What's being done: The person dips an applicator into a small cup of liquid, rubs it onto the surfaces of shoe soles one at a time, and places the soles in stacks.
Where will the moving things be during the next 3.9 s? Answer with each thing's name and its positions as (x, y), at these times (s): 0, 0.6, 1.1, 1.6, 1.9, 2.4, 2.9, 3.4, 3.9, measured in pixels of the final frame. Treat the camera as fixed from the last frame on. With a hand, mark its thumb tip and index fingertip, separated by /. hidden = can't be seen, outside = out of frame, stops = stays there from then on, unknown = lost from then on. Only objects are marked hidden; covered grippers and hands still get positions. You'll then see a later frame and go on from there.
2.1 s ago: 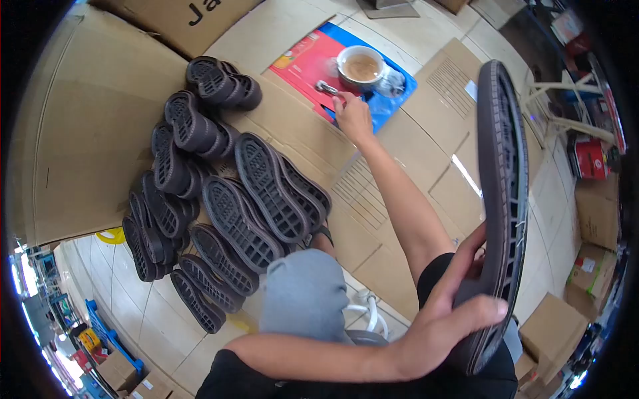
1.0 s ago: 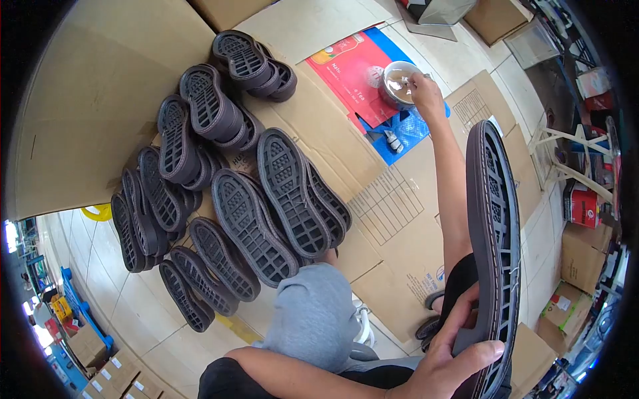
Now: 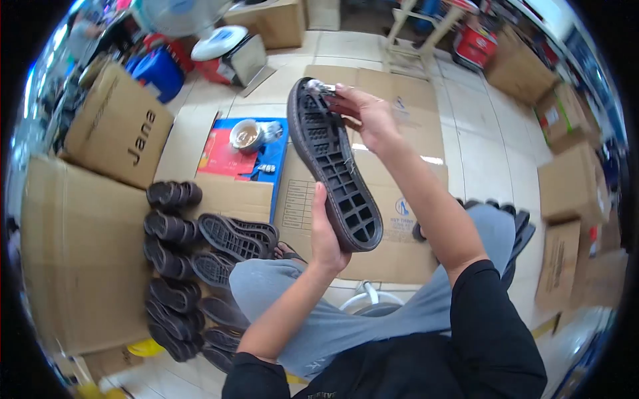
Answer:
metal clip applicator with cotton tip: (323, 89) (390, 162) (401, 304) (386, 175) (383, 226) (375, 314) (354, 257) (402, 199) (486, 165)
dark brown rubber shoe sole: (332, 165) (383, 234) (353, 243) (368, 272) (355, 266) (330, 253) (352, 261) (383, 226) (330, 183)
left hand: (316, 183)/(354, 179) (364, 253)/(396, 242) (327, 262)/(368, 243) (338, 290)/(380, 279) (329, 286)/(365, 275) (305, 271)/(346, 255) (322, 273)/(364, 262) (377, 236)/(385, 236) (326, 194)/(327, 199)
right hand: (339, 86)/(334, 91) (406, 161)/(396, 155) (416, 298)/(410, 287) (395, 185)/(393, 178) (396, 235)/(394, 230) (392, 318)/(392, 317) (369, 270)/(367, 264) (416, 200)/(414, 193) (500, 173)/(495, 165)

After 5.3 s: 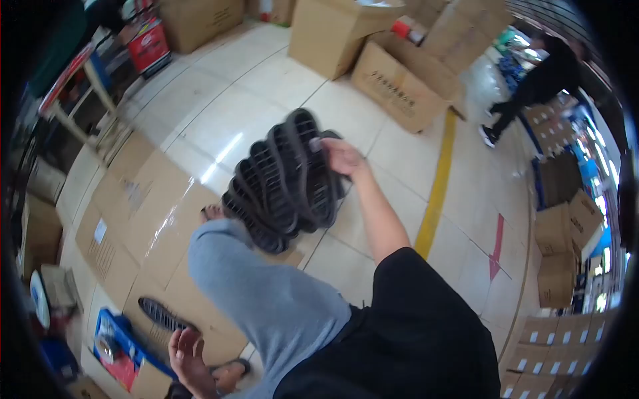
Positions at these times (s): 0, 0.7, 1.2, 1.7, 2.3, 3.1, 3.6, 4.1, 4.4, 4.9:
metal clip applicator with cotton tip: (319, 145) outside (138, 362) (130, 378) outside (177, 398) (161, 389) outside outside outside
dark brown rubber shoe sole: (312, 168) (204, 394) (185, 390) (189, 398) outside outside outside outside stops
left hand: (177, 355)/(174, 330) outside/(189, 368) outside/(189, 378) outside/(191, 382) outside outside/(192, 398) outside outside/(176, 397) outside/(171, 397) outside
right hand: (325, 140)/(312, 142) outside (140, 351)/(143, 356) (131, 372)/(134, 371) outside (192, 392)/(183, 395) (173, 385)/(159, 384) outside outside outside

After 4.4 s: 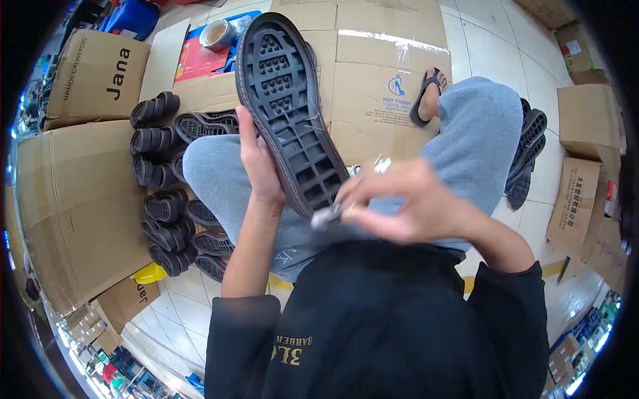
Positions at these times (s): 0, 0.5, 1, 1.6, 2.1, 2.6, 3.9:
metal clip applicator with cotton tip: (329, 214) (324, 119) (319, 78) (305, 194) (330, 192) (406, 8) (536, 147)
dark brown rubber shoe sole: (291, 122) (304, 123) (311, 127) (300, 129) (294, 126) (354, 96) (346, 67)
left hand: (236, 111)/(307, 95) (250, 118)/(309, 103) (253, 120)/(319, 110) (239, 115)/(303, 96) (239, 110)/(305, 100) (335, 68)/(347, 76) (361, 79)/(360, 77)
right hand: (356, 216)/(354, 208) (337, 135)/(346, 131) (334, 97)/(340, 88) (324, 185)/(325, 178) (347, 194)/(347, 185) (422, 15)/(422, 11) (539, 151)/(534, 142)

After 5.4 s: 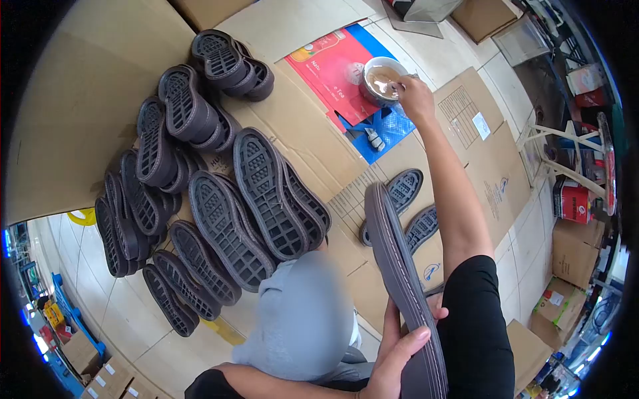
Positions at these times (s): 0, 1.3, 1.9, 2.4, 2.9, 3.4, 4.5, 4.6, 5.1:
metal clip applicator with cotton tip: (395, 86) (554, 287) outside (576, 337) (514, 361) outside (492, 356) (512, 345) (528, 335)
dark brown rubber shoe sole: (409, 294) (473, 378) (484, 375) (480, 380) (483, 372) (482, 365) (469, 340) (462, 315) (420, 238)
left hand: (418, 328)/(418, 299) (474, 382)/(487, 366) (474, 380)/(502, 361) (483, 379)/(498, 369) (483, 373)/(496, 363) (480, 368)/(499, 352) (479, 335)/(475, 332) (467, 316)/(464, 304) (419, 240)/(414, 231)
right hand: (394, 83)/(397, 83) (559, 296)/(548, 285) outside (562, 345)/(566, 342) (508, 370)/(511, 365) outside (493, 361)/(497, 353) (510, 353)/(514, 345) (526, 346)/(530, 341)

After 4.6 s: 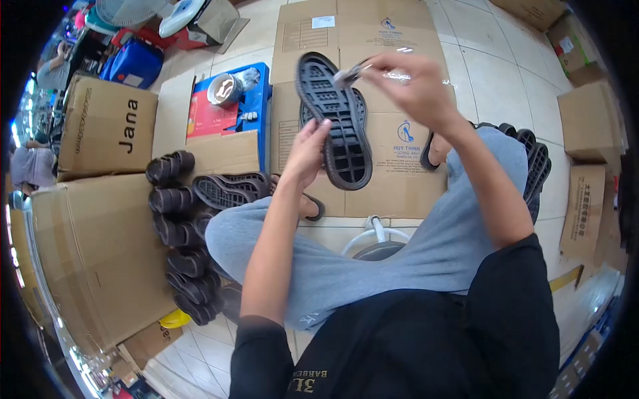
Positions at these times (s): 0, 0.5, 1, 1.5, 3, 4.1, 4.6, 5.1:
metal clip applicator with cotton tip: (352, 75) (416, 47) (412, 52) (407, 50) hidden (234, 50) (216, 84) (188, 37)
dark brown rubber shoe sole: (306, 115) (306, 115) (304, 110) (304, 130) stops
dark brown rubber shoe sole: (359, 112) (359, 112) (359, 112) (357, 112) (342, 121) (342, 121) (342, 121) hidden
dark brown rubber shoe sole: (336, 122) (351, 123) (350, 123) (349, 119) (338, 123) stops
dark brown rubber shoe sole: hidden hidden hidden hidden (550, 169) (156, 90) (131, 113) (163, 126)
left hand: (328, 118)/(336, 116) (347, 125)/(344, 124) (317, 140)/(288, 120) (366, 140)/(338, 110) (368, 129)/(354, 90) (137, 106)/(166, 70) (126, 123)/(149, 125) (146, 142)/(167, 105)
right hand: (367, 79)/(367, 71) (433, 52)/(431, 46) (427, 55)/(424, 48) (421, 52)/(420, 48) (567, 185)/(563, 175) (238, 47)/(236, 46) (217, 82)/(221, 79) (195, 31)/(193, 36)

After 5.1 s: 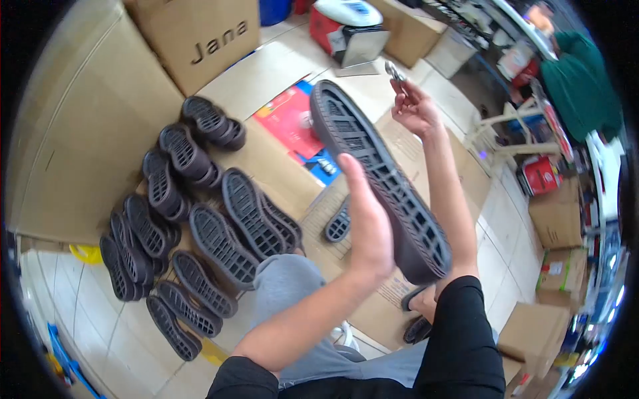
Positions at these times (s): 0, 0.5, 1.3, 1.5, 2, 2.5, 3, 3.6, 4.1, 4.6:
metal clip applicator with cotton tip: (396, 75) (522, 244) (427, 392) (431, 388) (489, 305) (419, 363) (476, 329) (401, 377) (420, 354) (405, 379)
dark brown rubber shoe sole: (379, 182) (477, 318) (438, 344) (425, 344) (418, 358) (409, 344) (422, 350) (405, 334) (401, 336) (397, 327)
left hand: (336, 160)/(398, 165) (473, 316)/(485, 304) (428, 345)/(457, 325) (416, 333)/(448, 324) (410, 349)/(430, 345) (404, 333)/(426, 328) (415, 346)/(439, 333) (396, 327)/(423, 314) (387, 319)/(418, 320) (387, 306)/(421, 310)
right hand: (408, 81)/(400, 79) (529, 257)/(521, 248) (435, 396)/(434, 388) (439, 390)/(439, 385) (482, 315)/(487, 314) (422, 370)/(424, 368) (468, 339)/(473, 338) (406, 386)/(409, 386) (422, 359)/(426, 354) (411, 381)/(416, 379)

